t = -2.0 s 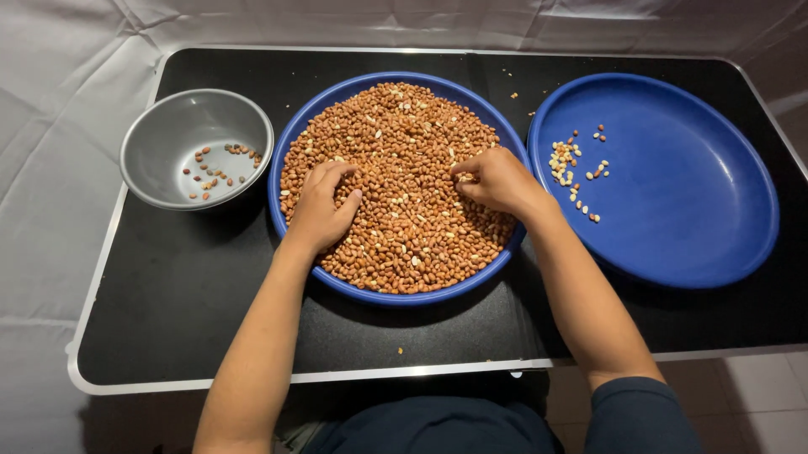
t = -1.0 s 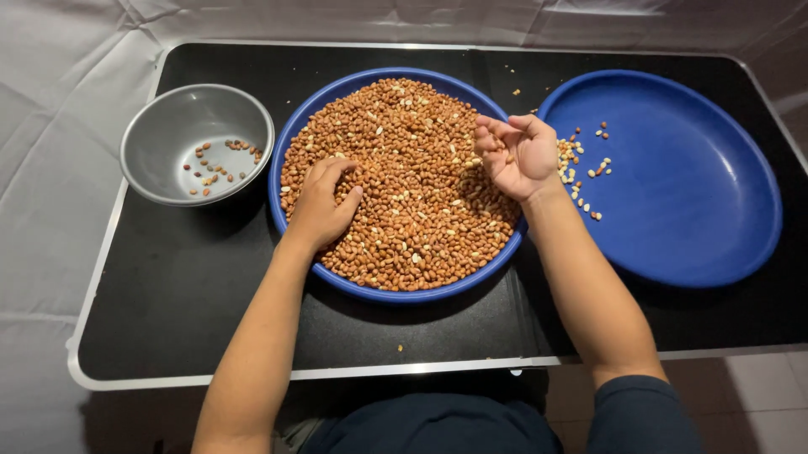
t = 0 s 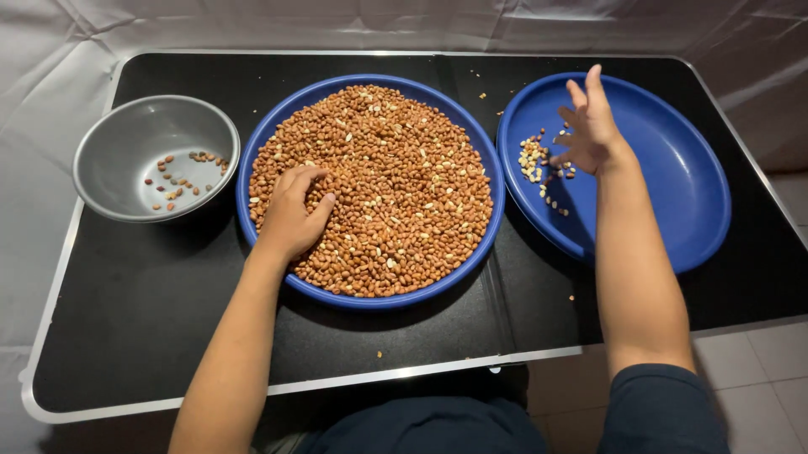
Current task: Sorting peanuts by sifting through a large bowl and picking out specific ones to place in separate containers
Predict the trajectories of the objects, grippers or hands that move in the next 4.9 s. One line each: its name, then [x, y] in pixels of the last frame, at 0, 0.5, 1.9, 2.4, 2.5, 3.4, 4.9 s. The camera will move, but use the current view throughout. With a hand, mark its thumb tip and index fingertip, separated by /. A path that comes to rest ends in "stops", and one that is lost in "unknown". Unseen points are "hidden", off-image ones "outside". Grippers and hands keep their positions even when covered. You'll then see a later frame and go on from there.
reddish-brown peanut: [547, 192] [591, 211] stops
double handful of peanuts: hidden hidden hidden [381, 170] [382, 175] [376, 200] hidden
left hand: [330, 197]/[327, 175] [368, 216]/[324, 163] [307, 121]/[306, 140] [366, 117]/[370, 136] [370, 120]/[383, 143] [362, 227]/[353, 170] [291, 120]/[327, 154]
right hand: [601, 67]/[570, 82] [430, 131]/[412, 168] [462, 96]/[430, 135] [423, 113]/[401, 150] [419, 108]/[384, 147] [409, 233]/[393, 170] [410, 132]/[431, 154]

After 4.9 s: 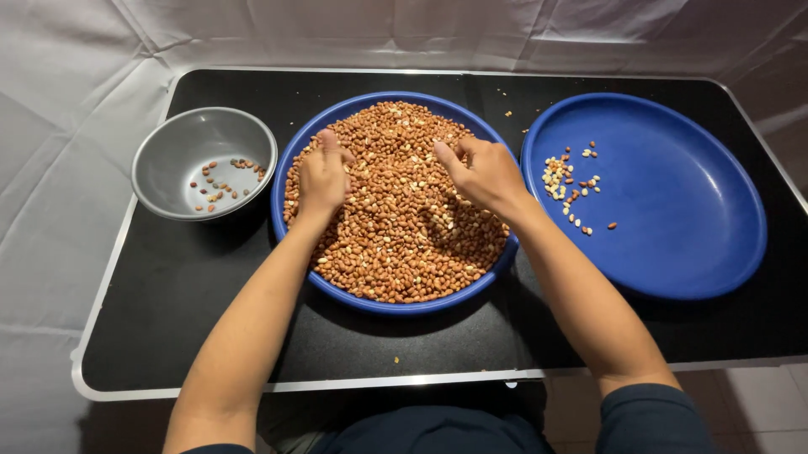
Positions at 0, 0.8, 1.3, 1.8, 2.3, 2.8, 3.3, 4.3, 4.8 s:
left hand: [326, 131]/[357, 163] [394, 223]/[367, 183] [390, 222]/[368, 185] [388, 221]/[367, 187] [387, 218]/[366, 187] [386, 218]/[366, 185] [385, 216]/[365, 186] [386, 216]/[366, 185] [380, 211]/[364, 187]
right hand: [436, 145]/[455, 167] [445, 237]/[437, 219] [453, 226]/[459, 220] [435, 229]/[441, 230] [430, 236]/[422, 226] [419, 244]/[414, 236] [434, 238]/[432, 234] [437, 260]/[433, 257] [474, 199]/[463, 192]

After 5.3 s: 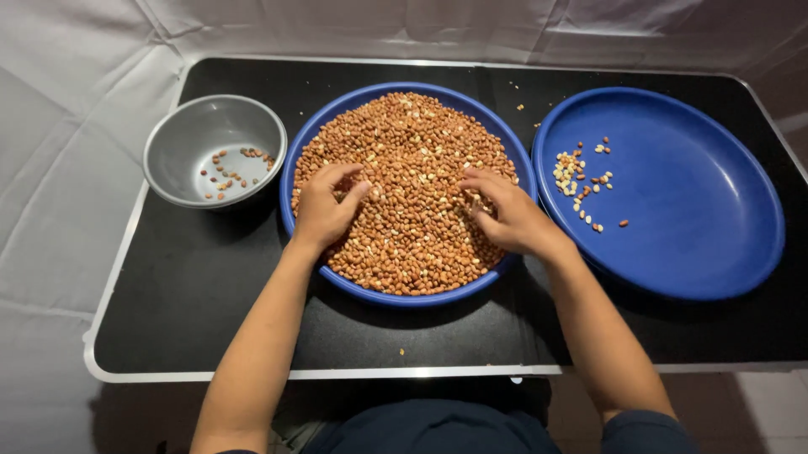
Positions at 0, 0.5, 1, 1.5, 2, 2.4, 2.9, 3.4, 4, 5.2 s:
left hand: [369, 185]/[364, 167] [376, 212]/[381, 204] [379, 220]/[383, 219] [341, 188]/[344, 178] [371, 241]/[376, 235] [328, 181]/[344, 179] [366, 278]/[364, 248] [363, 205]/[368, 194] [395, 253]/[397, 249] [396, 231]/[400, 230]
right hand: [474, 210]/[455, 182] [459, 222]/[454, 204] stops

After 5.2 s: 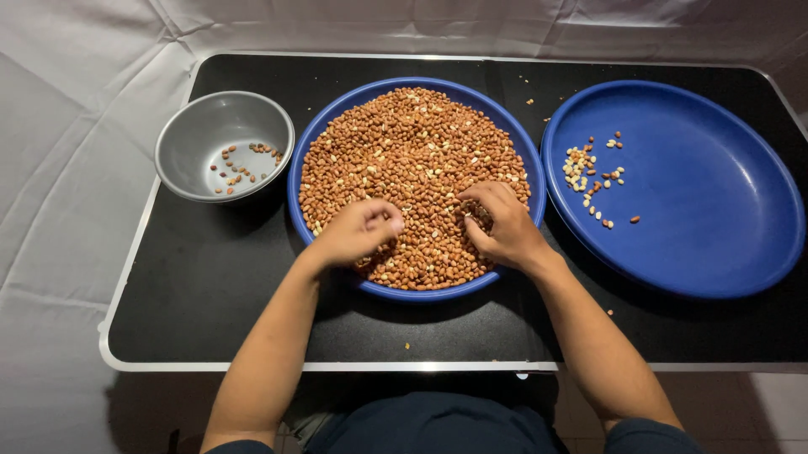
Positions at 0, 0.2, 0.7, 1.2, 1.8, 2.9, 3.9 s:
left hand: [400, 227]/[404, 225] [371, 191]/[378, 194] [339, 179]/[349, 179] [311, 162]/[329, 183] [323, 167]/[336, 191] stops

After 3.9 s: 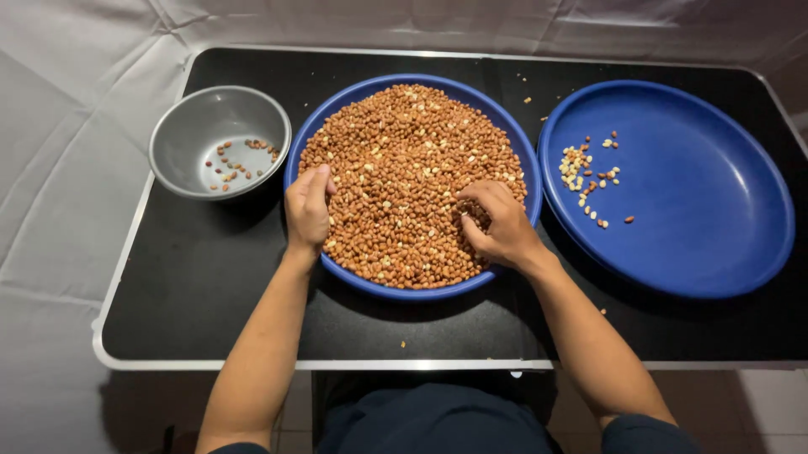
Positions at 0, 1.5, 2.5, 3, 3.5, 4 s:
left hand: [324, 166]/[334, 191] [339, 176]/[347, 179] [385, 219]/[394, 207] [391, 217]/[397, 208] [396, 207]/[401, 200] [339, 166]/[356, 169]

